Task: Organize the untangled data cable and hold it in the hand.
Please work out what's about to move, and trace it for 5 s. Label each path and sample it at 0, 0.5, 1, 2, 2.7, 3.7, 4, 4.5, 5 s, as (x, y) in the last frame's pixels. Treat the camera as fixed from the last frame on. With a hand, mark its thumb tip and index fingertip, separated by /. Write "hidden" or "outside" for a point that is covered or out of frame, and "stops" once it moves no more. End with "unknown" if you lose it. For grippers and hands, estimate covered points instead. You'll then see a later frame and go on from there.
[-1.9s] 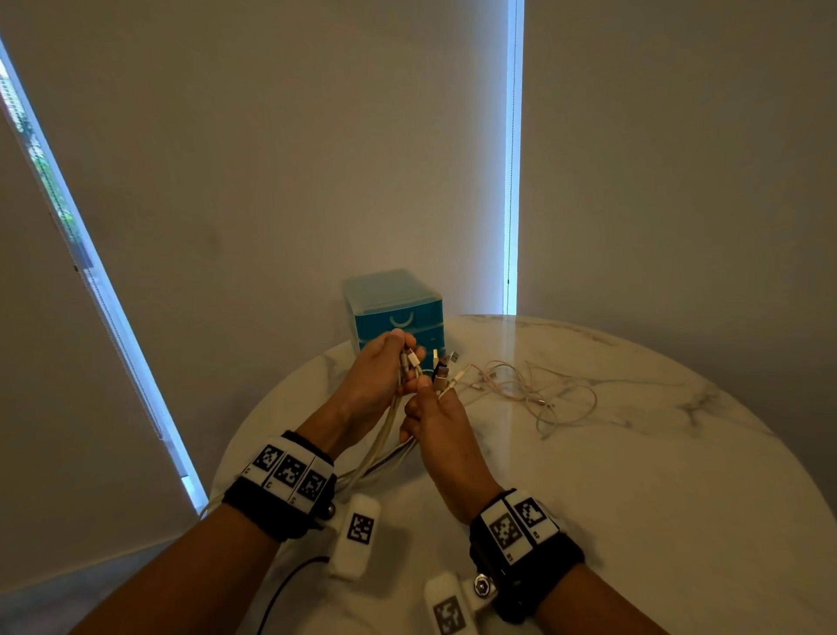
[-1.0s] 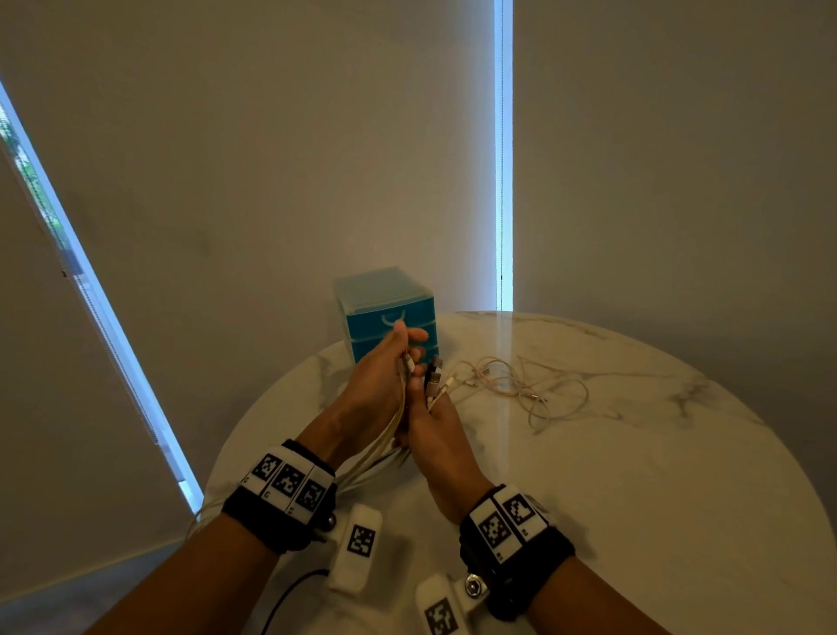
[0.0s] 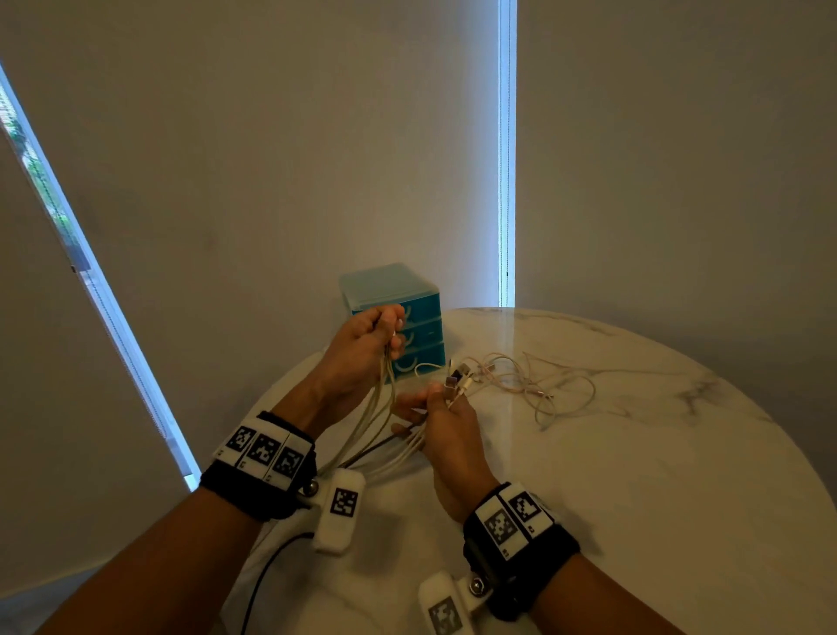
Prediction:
bundle of data cables: (386, 399) (387, 385) (399, 372) (394, 359) (397, 361) (392, 367) (398, 376) (393, 376) (380, 376)
left hand: (391, 311)/(407, 323) (398, 308)/(412, 308) (408, 301)/(429, 311) (384, 338)/(388, 295) (391, 323)/(389, 295) (370, 298)/(397, 330) (424, 319)/(439, 332) (397, 334)/(420, 351) (388, 322)/(407, 362)
right hand: (436, 387)/(414, 395) (395, 376)/(386, 408) (390, 378)/(373, 417) (390, 375)/(368, 412) (388, 376)/(367, 409) (383, 386)/(377, 431) (383, 386)/(377, 424) (382, 387)/(379, 429) (384, 384)/(375, 423)

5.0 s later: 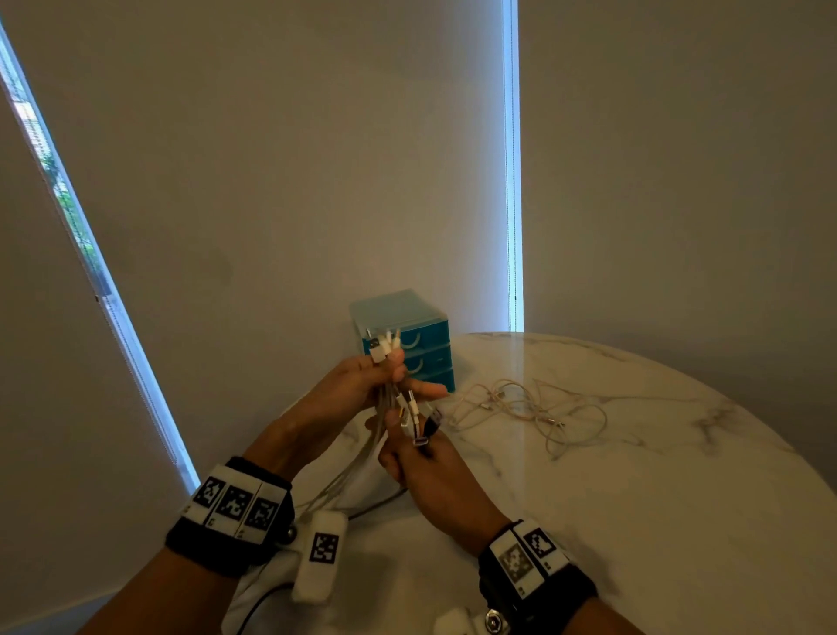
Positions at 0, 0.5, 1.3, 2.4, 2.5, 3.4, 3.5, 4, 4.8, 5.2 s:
bundle of data cables: (390, 406) (391, 403) (403, 395) (389, 397) (392, 397) (393, 395) (393, 395) (390, 383) (400, 387) (401, 388)
left hand: (398, 352)/(417, 391) (428, 371)/(429, 396) (438, 388)/(440, 403) (415, 369)/(410, 370) (418, 374)/(412, 371) (418, 375)/(419, 381) (424, 380)/(423, 382) (429, 398)/(430, 392) (437, 407)/(437, 401) (439, 418)/(442, 403)
right hand: (394, 414)/(385, 453) (413, 408)/(417, 439) (404, 425)/(397, 448) (438, 393)/(416, 400) (435, 392)/(412, 402) (422, 394)/(414, 404) (423, 397)/(411, 408) (418, 408)/(400, 424) (419, 424)/(405, 437) (418, 432)/(402, 446)

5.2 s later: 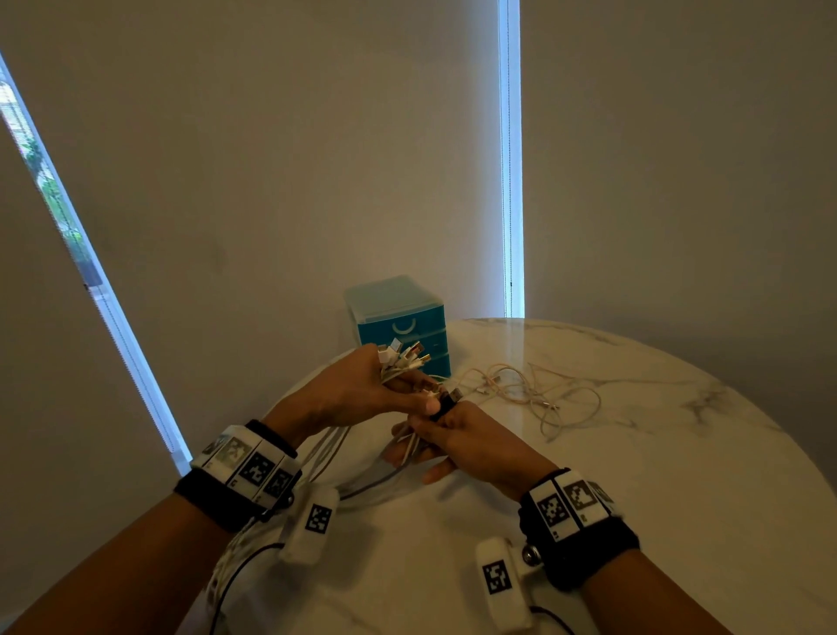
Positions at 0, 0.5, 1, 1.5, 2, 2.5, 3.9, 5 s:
left hand: (435, 402)/(437, 387) (437, 398)/(440, 387) (435, 387)/(436, 392) (447, 394)/(436, 402) (437, 367)/(440, 398) (412, 332)/(424, 361) (460, 385)/(453, 382) (438, 363)/(442, 359)
right hand: (414, 416)/(398, 430) (408, 419)/(389, 425) (404, 421)/(387, 435) (416, 399)/(394, 391) (412, 396)/(395, 394) (409, 387)/(392, 418) (375, 444)/(369, 450) (395, 395)/(384, 408)

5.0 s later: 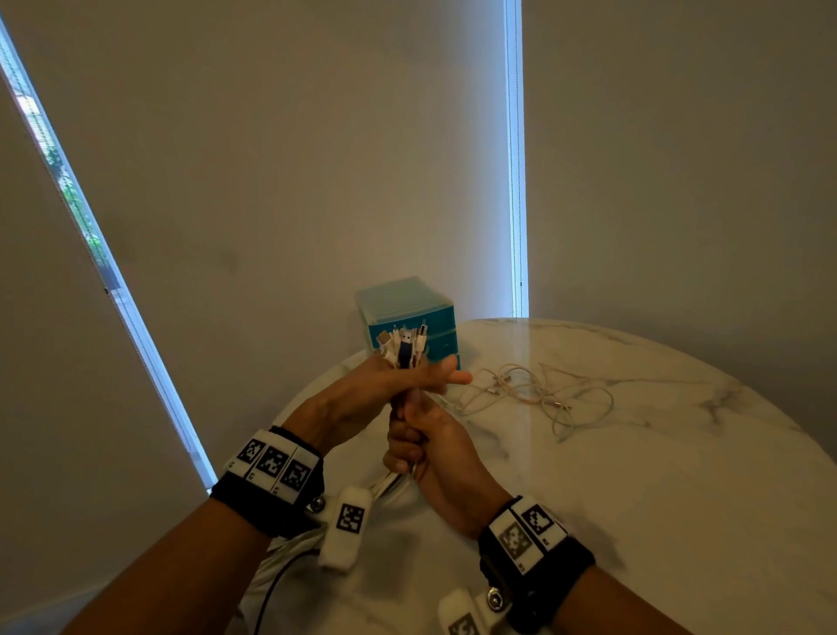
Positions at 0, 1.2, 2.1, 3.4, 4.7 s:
bundle of data cables: (404, 364) (233, 298) (412, 359) (391, 354) (421, 358)
thin beige data cable: (544, 394) (544, 394) (544, 394) (493, 329) (482, 358)
left hand: (450, 363)/(453, 359) (258, 307)/(229, 336) (442, 363)/(433, 364) (409, 332)/(447, 362) (466, 378)/(460, 369)
right hand: (407, 395)/(397, 408) (460, 386)/(443, 388) (547, 358)/(541, 349) (502, 295)/(492, 299) (512, 307)/(508, 310)

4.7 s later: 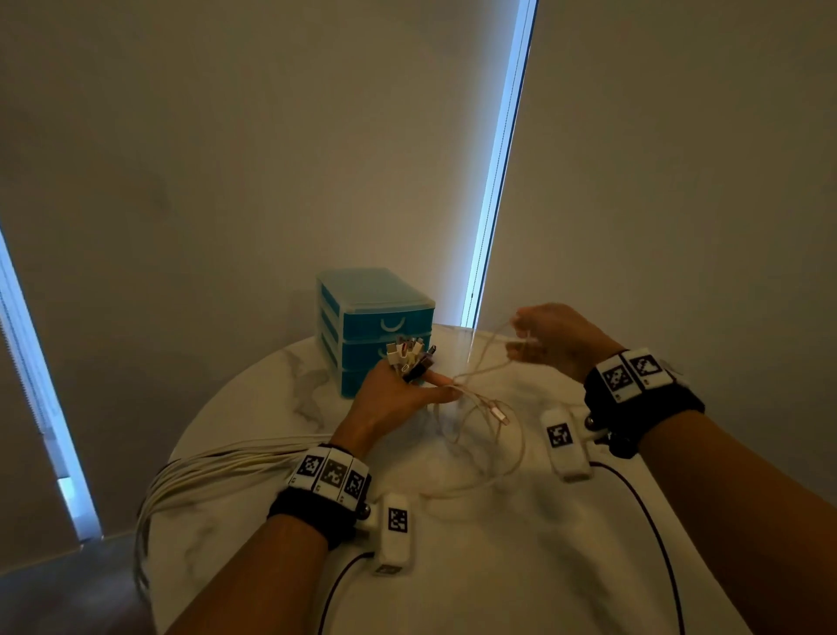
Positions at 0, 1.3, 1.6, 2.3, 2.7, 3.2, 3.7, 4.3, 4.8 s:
bundle of data cables: (407, 360) (393, 355) (412, 362) (376, 343) (364, 339) (342, 334) (366, 337) (391, 348) (387, 345)
thin beige data cable: (481, 371) (525, 383) (481, 387) (476, 334) (460, 312) (418, 366) (483, 349) (453, 387) (459, 357)
left hand: (457, 388)/(446, 377) (418, 380)/(423, 363) (458, 367)/(446, 371) (423, 340)/(419, 334) (413, 333)/(402, 324) (394, 318)/(384, 311) (405, 360)/(410, 349) (430, 341)/(421, 372) (435, 369)/(436, 373)
right hand: (511, 322)/(506, 323) (546, 361)/(556, 355) (500, 371)/(499, 361) (532, 366)/(531, 372) (524, 353)/(520, 351) (494, 383)/(491, 369) (542, 370)/(556, 364) (469, 398)/(465, 396) (497, 367)/(479, 374)

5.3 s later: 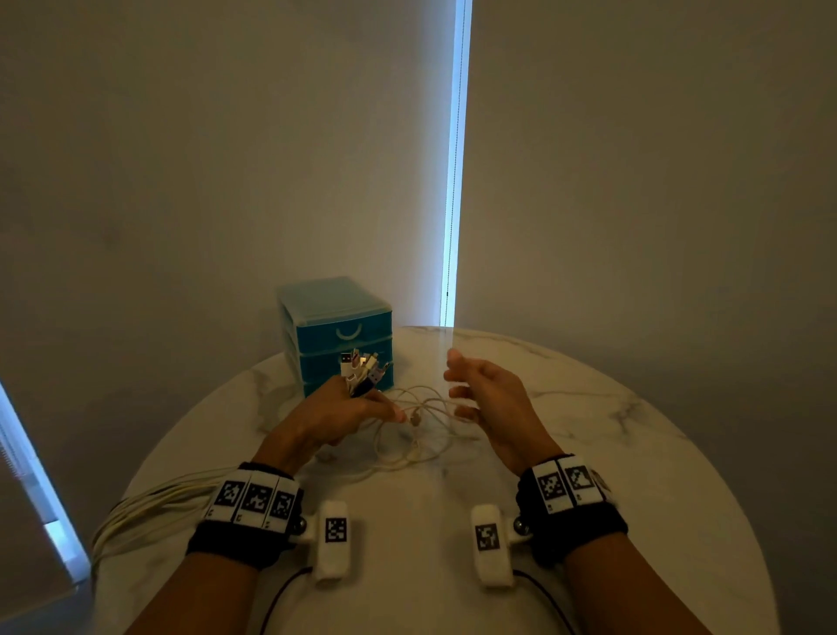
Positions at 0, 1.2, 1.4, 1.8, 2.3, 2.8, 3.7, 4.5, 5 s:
bundle of data cables: (361, 374) (303, 342) (290, 339) (151, 291) outside (192, 306) (242, 323) (232, 340) (244, 344)
thin beige data cable: (415, 416) (368, 385) (372, 365) (411, 299) (363, 334) (311, 370) hidden hidden hidden
thin white data cable: (386, 463) (386, 463) (386, 463) (386, 463) (386, 463) (386, 463) (386, 463) (383, 409) (315, 402)
left hand: (400, 410)/(392, 414) (356, 351)/(356, 354) (345, 340)/(345, 347) (225, 277)/(227, 293) outside/(18, 265) (249, 293)/(248, 332) (279, 314)/(288, 328) (302, 331)/(277, 356) (273, 295)/(292, 356)
right hand: (456, 351)/(450, 365) (380, 417)/(392, 406) (392, 390)/(396, 395) (397, 320)/(402, 332) (206, 381)/(196, 394) (319, 345)/(343, 324) (394, 373)/(398, 364) (317, 472)/(322, 464) (327, 407)/(333, 397)

